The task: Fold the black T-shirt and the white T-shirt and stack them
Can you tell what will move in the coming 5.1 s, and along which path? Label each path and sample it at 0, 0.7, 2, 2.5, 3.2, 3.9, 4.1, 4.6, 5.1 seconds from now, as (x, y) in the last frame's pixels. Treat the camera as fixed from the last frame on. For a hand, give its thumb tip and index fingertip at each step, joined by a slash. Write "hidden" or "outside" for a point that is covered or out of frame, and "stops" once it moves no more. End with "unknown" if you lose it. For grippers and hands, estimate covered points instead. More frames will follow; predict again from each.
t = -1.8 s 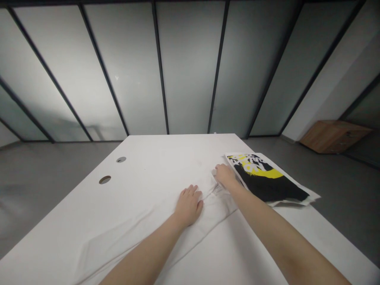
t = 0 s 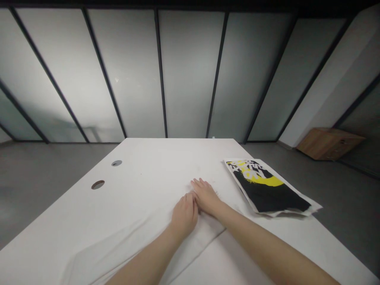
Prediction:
white T-shirt: (175, 226) (177, 223) (177, 201) (180, 196) (184, 187) (197, 206) (185, 193) stops
left hand: (193, 204)/(196, 204) (190, 223)/(189, 205) (168, 213)/(161, 198) (170, 220)/(164, 202) (172, 221)/(171, 211) (186, 256)/(191, 244) (185, 266)/(192, 238) (182, 249)/(187, 220) (181, 250)/(185, 218)
right hand: (193, 191)/(191, 182) (200, 196)/(199, 185) (187, 186)/(185, 177) (184, 188)/(184, 178) (175, 202)/(179, 187) (192, 201)/(194, 188) (188, 183)/(194, 172) (176, 174)/(180, 165) (180, 191)/(179, 184)

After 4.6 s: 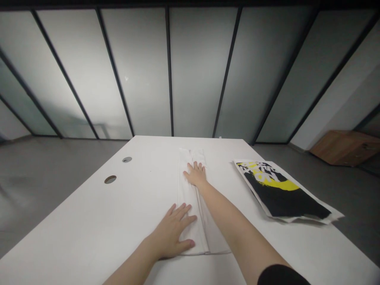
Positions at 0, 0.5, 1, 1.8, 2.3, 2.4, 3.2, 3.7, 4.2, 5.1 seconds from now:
white T-shirt: (197, 192) (197, 192) (197, 192) (201, 196) (200, 193) (200, 191) (200, 192) (200, 195) (200, 196) (200, 208)
left hand: (193, 247)/(197, 219) (191, 247)/(195, 217) (200, 268)/(200, 250) (200, 260)/(199, 256) (196, 237)/(198, 239) (194, 231)/(195, 232) (196, 240)/(187, 244) (193, 248)/(188, 247) (193, 249)/(188, 249) (189, 226)/(194, 215)
right hand: (184, 172)/(189, 164) (190, 190)/(188, 183) (213, 259)/(201, 235) (213, 261)/(207, 254) (210, 244)/(204, 241) (212, 237)/(205, 237) (208, 240)/(208, 244) (206, 245)/(207, 248) (207, 250)/(206, 251) (210, 230)/(201, 216)

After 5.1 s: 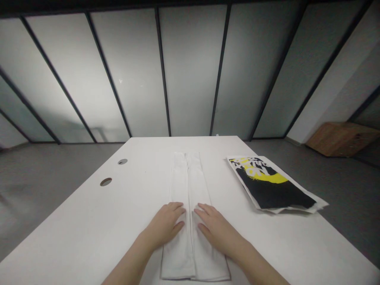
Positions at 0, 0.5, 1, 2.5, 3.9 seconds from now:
white T-shirt: (191, 204) (190, 218) (190, 232) (194, 258) (191, 248)
left hand: (181, 223)/(187, 211) (183, 223)/(188, 213) (181, 214)/(185, 206) (173, 206)/(174, 208) (163, 189)/(167, 196)
right hand: (201, 225)/(193, 212) (200, 222)/(192, 212) (200, 221)/(192, 212) (213, 208)/(211, 208) (216, 191)/(210, 194)

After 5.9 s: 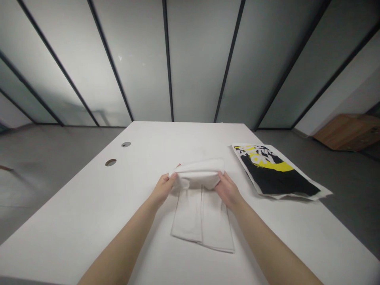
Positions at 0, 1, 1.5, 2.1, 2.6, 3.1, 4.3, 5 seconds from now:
white T-shirt: (200, 198) (196, 182) (193, 181) (194, 176) (194, 179) (193, 183) (195, 174) (195, 175)
left hand: (178, 172)/(182, 171) (184, 181)/(182, 186) (184, 184)/(186, 187) (180, 182)/(181, 181) (178, 182)/(178, 180) (178, 192)/(180, 188) (179, 196)/(182, 189) (181, 198)/(184, 190)
right hand: (215, 170)/(212, 165) (214, 175)/(212, 168) (204, 187)/(205, 181) (212, 186)/(209, 181) (208, 186)/(210, 178) (205, 195)/(204, 194) (215, 185)/(213, 186) (214, 195)/(212, 190)

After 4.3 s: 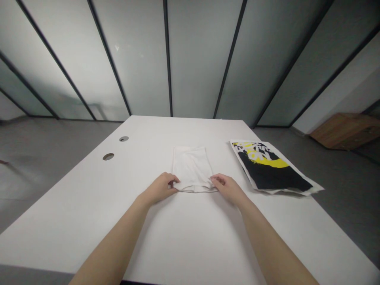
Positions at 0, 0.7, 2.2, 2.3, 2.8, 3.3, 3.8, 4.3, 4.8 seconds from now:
white T-shirt: (192, 169) (193, 170) (193, 175) (193, 175) (193, 175) (193, 176) (187, 194) (188, 197) (190, 200)
left hand: (176, 190)/(179, 184) (178, 192)/(181, 185) (183, 194)/(178, 196) (186, 195)/(186, 188) (187, 196)/(187, 194) (187, 198)/(185, 199) (189, 202)/(183, 205) (191, 199)/(192, 182) (192, 195)/(194, 183)
right hand: (212, 180)/(210, 181) (210, 189)/(209, 184) (206, 194)/(205, 199) (203, 189)/(199, 188) (201, 197)/(199, 197) (198, 196)/(201, 202) (197, 203)/(196, 208) (195, 209)/(192, 201) (194, 197)/(194, 202)

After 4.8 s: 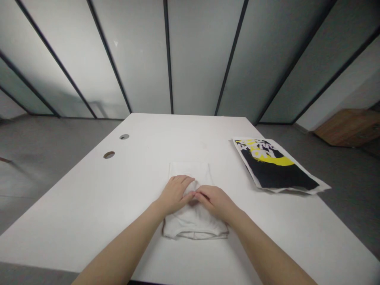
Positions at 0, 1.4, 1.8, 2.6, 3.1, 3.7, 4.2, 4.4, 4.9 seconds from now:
white T-shirt: (192, 199) (193, 216) (194, 217) (192, 224) (194, 229) (194, 185) (194, 190) (195, 194) (196, 194)
left hand: (195, 194)/(196, 182) (185, 182)/(179, 171) (189, 188)/(188, 175) (180, 179)/(178, 169) (190, 225)/(186, 227) (180, 177)/(183, 175) (188, 213)/(191, 197) (193, 198)/(188, 204) (198, 221)/(195, 184)
right hand: (197, 196)/(196, 201) (195, 185)/(198, 174) (196, 186)/(193, 173) (203, 182)/(203, 171) (198, 218)/(200, 223) (201, 180)/(195, 174) (203, 211)/(202, 207) (199, 195)/(203, 201) (200, 192)/(202, 176)

